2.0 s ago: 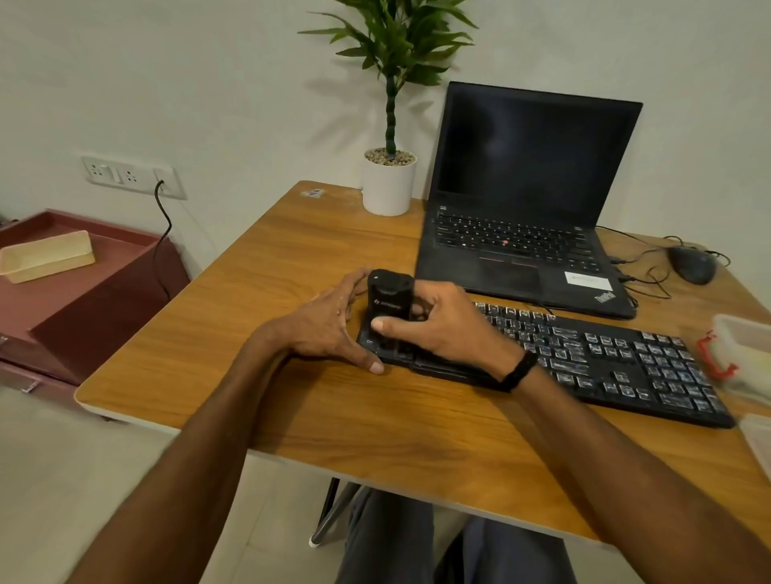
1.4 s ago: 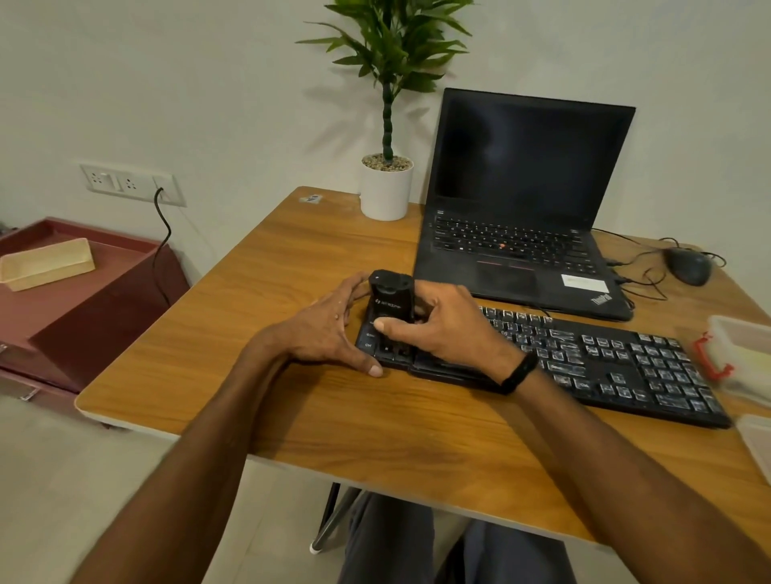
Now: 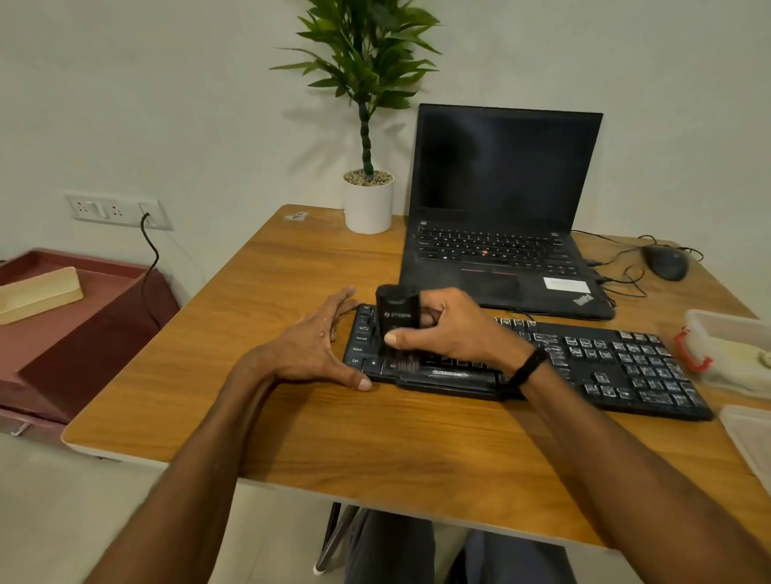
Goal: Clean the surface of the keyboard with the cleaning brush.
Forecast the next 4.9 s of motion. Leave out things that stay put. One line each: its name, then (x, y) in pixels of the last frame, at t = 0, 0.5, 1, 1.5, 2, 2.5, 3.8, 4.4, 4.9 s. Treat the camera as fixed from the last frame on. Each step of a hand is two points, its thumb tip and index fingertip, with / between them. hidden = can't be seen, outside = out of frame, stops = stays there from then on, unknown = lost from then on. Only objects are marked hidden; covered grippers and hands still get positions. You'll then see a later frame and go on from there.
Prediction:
black cleaning brush: (398, 320) (408, 314) (396, 300) (362, 304) (347, 310) (426, 280) (409, 320) (423, 302) (403, 327)
left hand: (366, 390)/(359, 289) (365, 389)/(359, 288) (364, 392)/(364, 289) (369, 389)/(366, 302) (370, 389)/(374, 308) (366, 396)/(360, 286) (392, 396)/(374, 297) (392, 393)/(376, 299) (393, 393)/(377, 303)
right hand: (392, 333)/(390, 307) (401, 328)/(400, 303) (383, 312)/(387, 288) (350, 316)/(356, 293) (339, 323)/(340, 310) (415, 281)/(431, 257) (399, 335)/(401, 299) (411, 317)/(417, 286) (394, 341)/(396, 308)

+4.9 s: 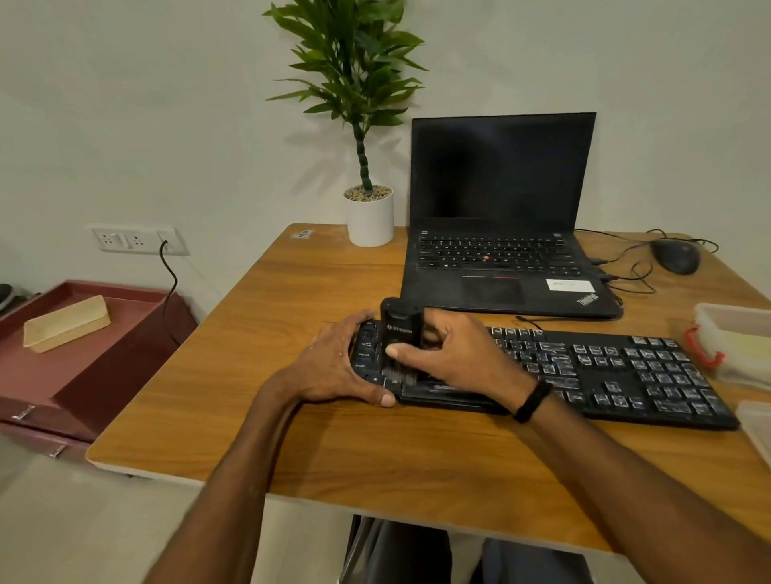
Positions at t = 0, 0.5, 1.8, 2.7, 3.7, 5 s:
black cleaning brush: (401, 335) (412, 354) (408, 328) (385, 320) (416, 292) (439, 317)
left hand: (395, 400)/(378, 312) (391, 400)/(376, 309) (397, 398)/(375, 307) (396, 396)/(384, 313) (401, 396)/(370, 297) (417, 411)/(385, 307)
right hand: (392, 348)/(394, 316) (405, 365)/(403, 331) (396, 332)/(400, 316) (371, 330)/(381, 317) (403, 297)/(409, 284) (427, 325)/(428, 303)

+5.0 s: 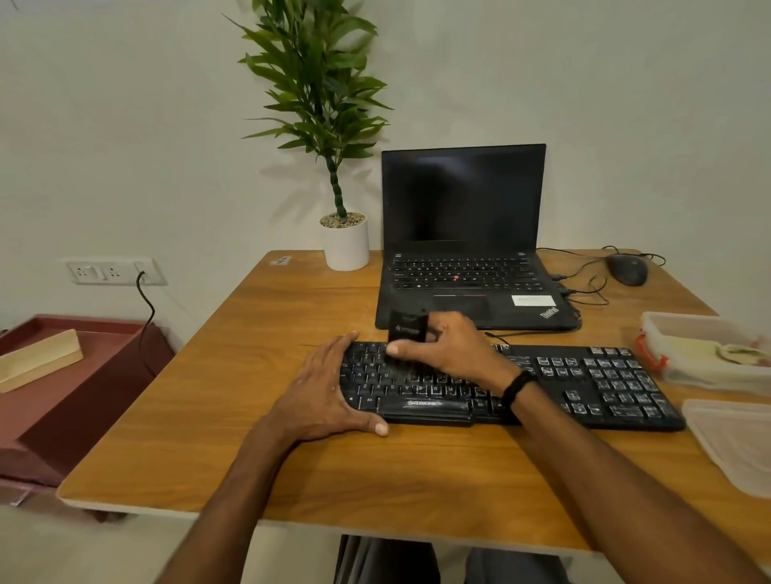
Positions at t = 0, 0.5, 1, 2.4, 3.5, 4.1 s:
black cleaning brush: (406, 340) (404, 352) (414, 355) (412, 386) (452, 370) (461, 391)
right hand: (394, 347)/(396, 327) (391, 364)/(392, 340) (398, 372)/(399, 344) (402, 406)/(398, 366) (438, 385)/(442, 357) (454, 407)/(452, 372)

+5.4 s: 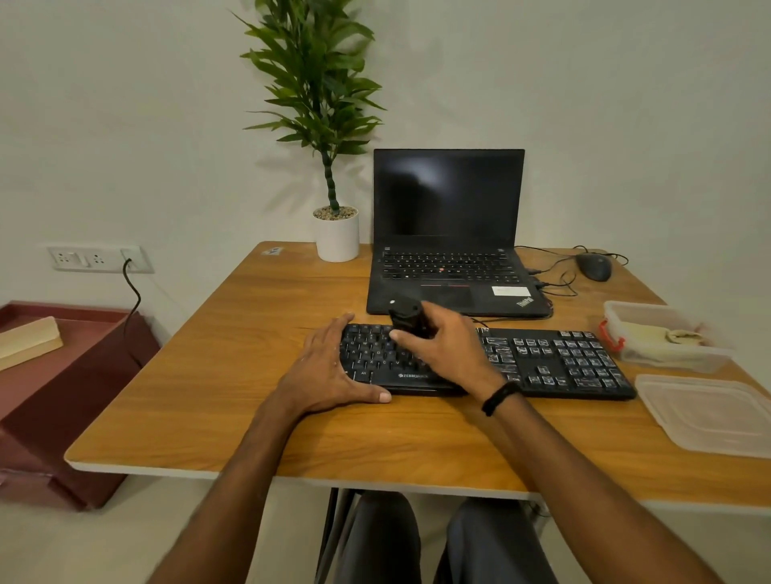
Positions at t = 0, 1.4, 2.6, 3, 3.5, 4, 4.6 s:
black cleaning brush: (410, 325) (440, 304) (409, 316) (407, 328) (411, 333) (415, 302) (403, 305)
left hand: (389, 398)/(353, 313) (385, 385)/(369, 313) (394, 392)/(387, 320) stops
right hand: (393, 334)/(398, 310) (426, 312)/(435, 283) (400, 330)/(400, 311) (405, 344)/(398, 325) (400, 343)/(398, 313) (394, 314)/(404, 280) (384, 316)/(390, 293)

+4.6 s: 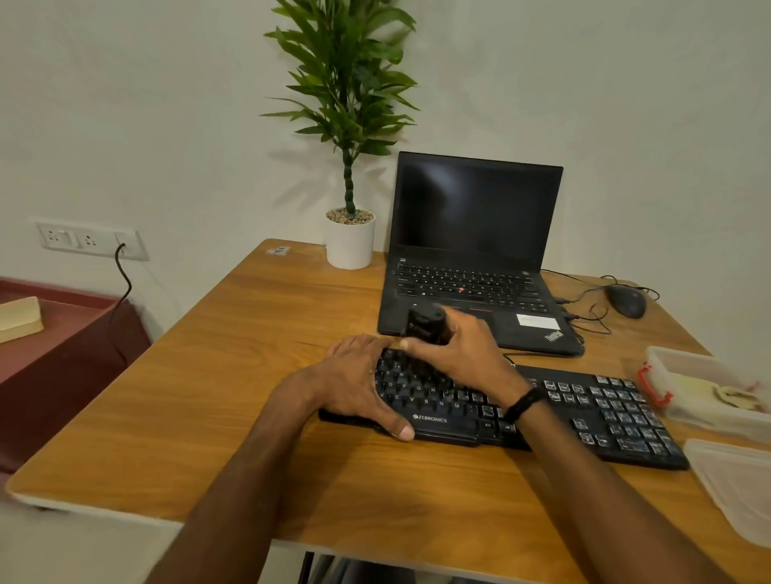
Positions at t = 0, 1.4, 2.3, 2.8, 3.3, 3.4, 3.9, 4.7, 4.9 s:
black cleaning brush: (425, 334) (445, 324) (439, 338) (438, 335) (442, 334) (444, 329) (455, 333) (474, 341) (466, 356)
left hand: (407, 433)/(397, 341) (408, 435)/(394, 338) (430, 440)/(414, 331) stops
right hand: (403, 344)/(410, 316) (427, 330)/(435, 312) (425, 343)/(431, 329) (424, 340)/(431, 326) (424, 342)/(434, 327) (427, 338)/(436, 324) (438, 346)/(447, 325) (458, 356)/(464, 339) (451, 366)/(456, 347)

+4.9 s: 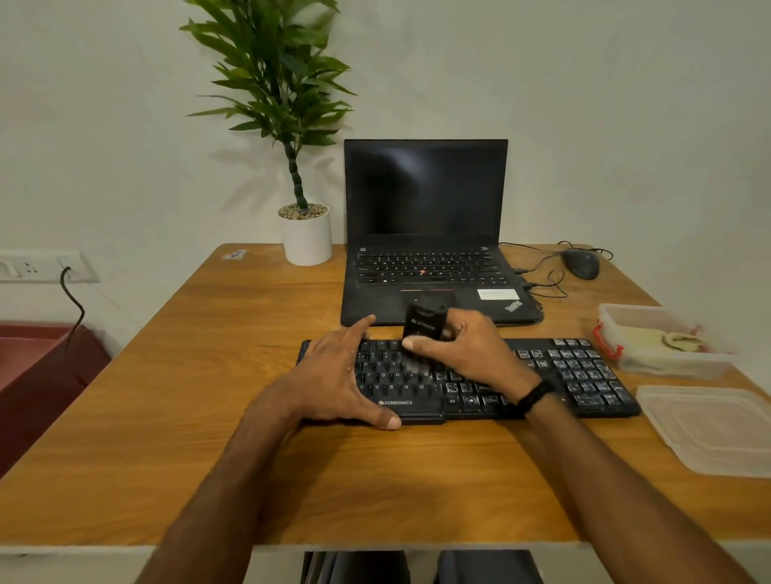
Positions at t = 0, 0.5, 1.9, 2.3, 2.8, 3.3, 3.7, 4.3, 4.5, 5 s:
black cleaning brush: (423, 334) (420, 349) (428, 317) (451, 300) (403, 343) (414, 328) (422, 309) (396, 320) (430, 292) (434, 313)
right hand: (408, 345)/(413, 326) (407, 359)/(409, 339) (411, 331)/(420, 311) (435, 303)/(447, 290) (395, 350)/(398, 322) (406, 334)/(413, 307) (408, 318)/(415, 293) (386, 335)/(390, 305) (415, 294)/(428, 272) (412, 321)/(423, 294)

